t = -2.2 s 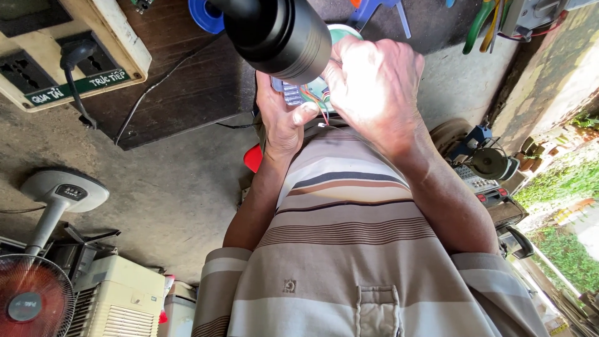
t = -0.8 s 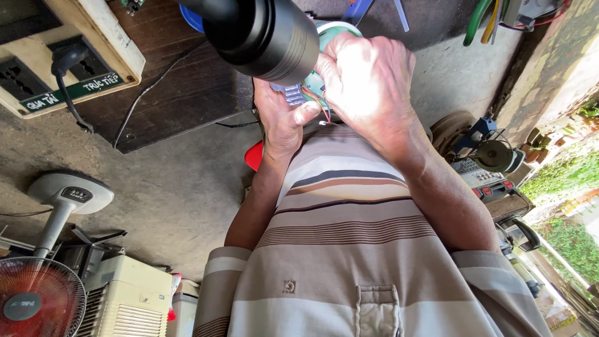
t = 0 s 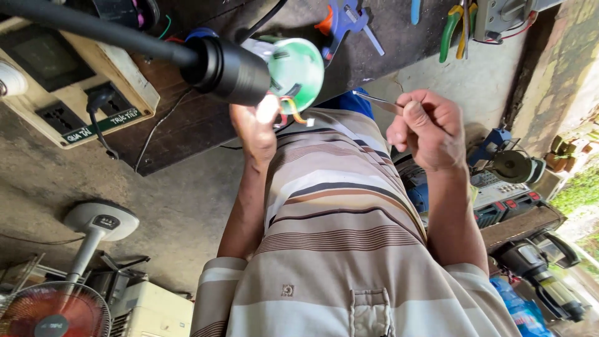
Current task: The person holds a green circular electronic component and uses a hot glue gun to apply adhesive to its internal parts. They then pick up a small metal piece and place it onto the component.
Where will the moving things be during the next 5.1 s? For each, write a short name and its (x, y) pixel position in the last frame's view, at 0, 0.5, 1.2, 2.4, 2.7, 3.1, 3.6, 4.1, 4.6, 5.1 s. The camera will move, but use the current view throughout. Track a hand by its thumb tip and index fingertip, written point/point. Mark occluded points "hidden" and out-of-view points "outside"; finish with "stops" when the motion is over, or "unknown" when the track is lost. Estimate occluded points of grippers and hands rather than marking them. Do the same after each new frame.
green round lamp housing with wires: (292, 73) (270, 85) (280, 80) stops
metal tweezers: (382, 103) (364, 108) (384, 118) (421, 90) (418, 79) (410, 86) (411, 114) (425, 144) (419, 162) (424, 165)
small pliers with patterned handle: hidden hidden hidden hidden hidden hidden (441, 121) (441, 144) (440, 164) (453, 171)
left hand: (277, 101)/(255, 78) (266, 118)/(223, 74) (383, 114)/(395, 95) (426, 84)/(422, 88) (430, 75)/(420, 75) (418, 85)/(415, 81) (407, 116)/(415, 116) (440, 140)/(434, 141) (429, 155)/(430, 161) (432, 158)/(433, 163)
right hand: (408, 103)/(398, 106) (386, 118)/(381, 109) (373, 132)/(372, 119) unknown

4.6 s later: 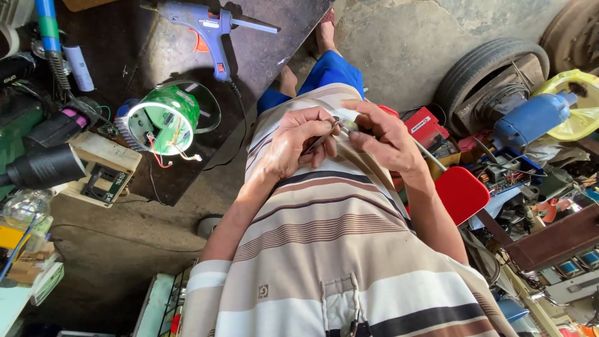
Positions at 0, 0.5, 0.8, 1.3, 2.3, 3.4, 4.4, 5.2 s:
green round lamp housing with wires: (162, 121) (162, 121) (162, 121) (162, 121) (162, 121) (162, 121) (165, 120) (204, 149)
metal tweezers: (320, 138) (327, 138) (335, 128) (328, 117) (295, 119) hidden hidden hidden
small pliers with patterned handle: (356, 127) (363, 133) (359, 126) (434, 122) (349, 119) (141, 70) stops
left hand: (328, 126)/(336, 130) (333, 127)/(341, 132) (337, 125)/(345, 129) (331, 118)/(334, 119) (301, 117)/(309, 112) (222, 88)/(219, 77) (210, 124)/(135, 135) (182, 169)/(196, 133)
right hand: (353, 135)/(344, 104) (346, 139)/(339, 114) (338, 135)/(335, 115) (432, 90)/(422, 81) (376, 68)/(376, 93) (262, 54)/(258, 42) (208, 98)/(212, 79) (239, 186)/(198, 118)

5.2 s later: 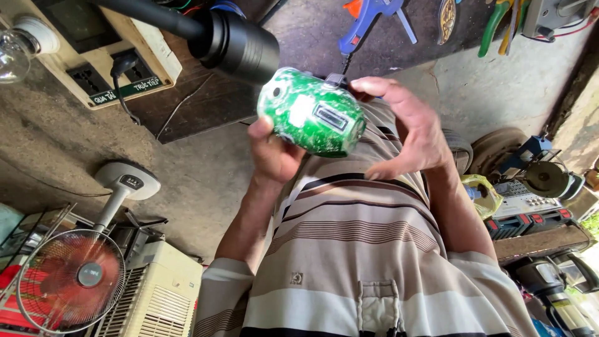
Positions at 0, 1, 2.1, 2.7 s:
green round lamp housing with wires: (312, 112) (349, 122) (340, 126) (338, 125)
left hand: (269, 120)/(291, 87) (341, 143)/(342, 90) (328, 132)/(337, 93) (331, 132)/(336, 95)
right hand: (365, 176)/(367, 85) (327, 145)/(362, 97) (320, 147)/(345, 100) (320, 143)/(343, 102)

